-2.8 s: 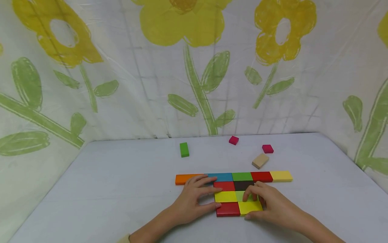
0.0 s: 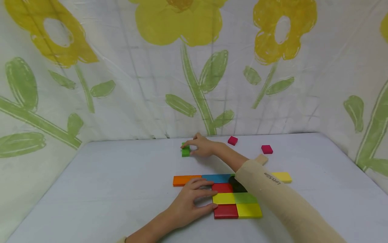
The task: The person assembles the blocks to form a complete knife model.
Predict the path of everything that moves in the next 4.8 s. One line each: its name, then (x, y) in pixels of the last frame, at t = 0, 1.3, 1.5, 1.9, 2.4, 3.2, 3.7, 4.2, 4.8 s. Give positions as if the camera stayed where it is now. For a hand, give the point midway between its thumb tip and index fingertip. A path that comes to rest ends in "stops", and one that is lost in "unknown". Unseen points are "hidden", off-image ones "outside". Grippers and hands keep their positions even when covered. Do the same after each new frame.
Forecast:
green rectangular block: (186, 149) (201, 152) (205, 150) (214, 149) (226, 153) (244, 163) (256, 170) (266, 176) (267, 181)
right hand: (184, 152) (198, 152) (201, 152) (210, 151) (222, 155) (240, 165) (252, 172) (262, 178) (263, 184)

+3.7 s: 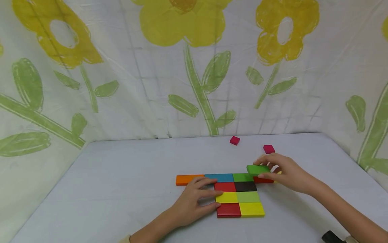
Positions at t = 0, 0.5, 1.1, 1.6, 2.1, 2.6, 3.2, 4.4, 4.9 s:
green rectangular block: (258, 169) (268, 176) (269, 180) (268, 184) (268, 187) stops
right hand: (254, 172) (264, 178) (265, 183) (264, 187) (263, 190) (263, 189) (263, 189) (264, 175) (260, 162)

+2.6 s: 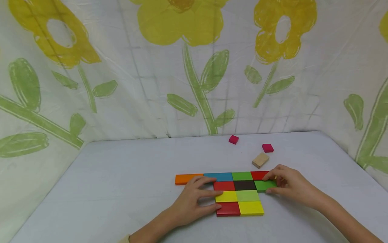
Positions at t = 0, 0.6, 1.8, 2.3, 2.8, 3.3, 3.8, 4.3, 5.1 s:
plain wooden block: (260, 160) (260, 160) (260, 160) (260, 160) (260, 161) (260, 161) (262, 159) (267, 163) (270, 184)
right hand: (262, 188) (262, 188) (263, 174) (259, 161) (256, 161) (257, 161) (258, 159) (263, 165) (266, 185)

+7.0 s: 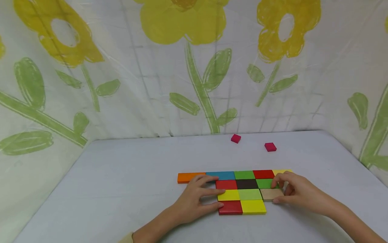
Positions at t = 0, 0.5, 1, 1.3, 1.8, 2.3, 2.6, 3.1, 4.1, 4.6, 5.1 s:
small magenta square block: (270, 146) (270, 146) (270, 146) (270, 146) (270, 146) (270, 146) (270, 146) (270, 147) (272, 146) (274, 154) (279, 165)
right hand: (272, 195) (271, 195) (271, 194) (272, 191) (268, 172) (265, 152) (268, 144) (269, 146) (271, 147) (273, 155) (278, 166)

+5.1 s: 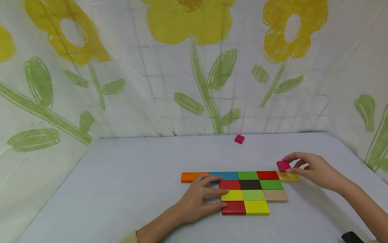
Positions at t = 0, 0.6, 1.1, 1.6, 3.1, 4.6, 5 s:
small magenta square block: (284, 166) (288, 178) (288, 181) (288, 184) stops
right hand: (282, 168) (287, 179) (287, 183) (288, 186) (287, 186) (257, 153) (246, 143)

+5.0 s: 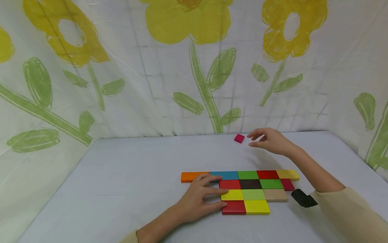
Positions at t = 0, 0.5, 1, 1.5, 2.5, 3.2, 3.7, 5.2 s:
small magenta square block: (239, 138) (239, 138) (239, 138) (239, 137) (241, 138) (247, 153) (253, 168) (275, 204)
right hand: (246, 142) (240, 138) (236, 136) (235, 138) (237, 138) (243, 154) (249, 169) (271, 206)

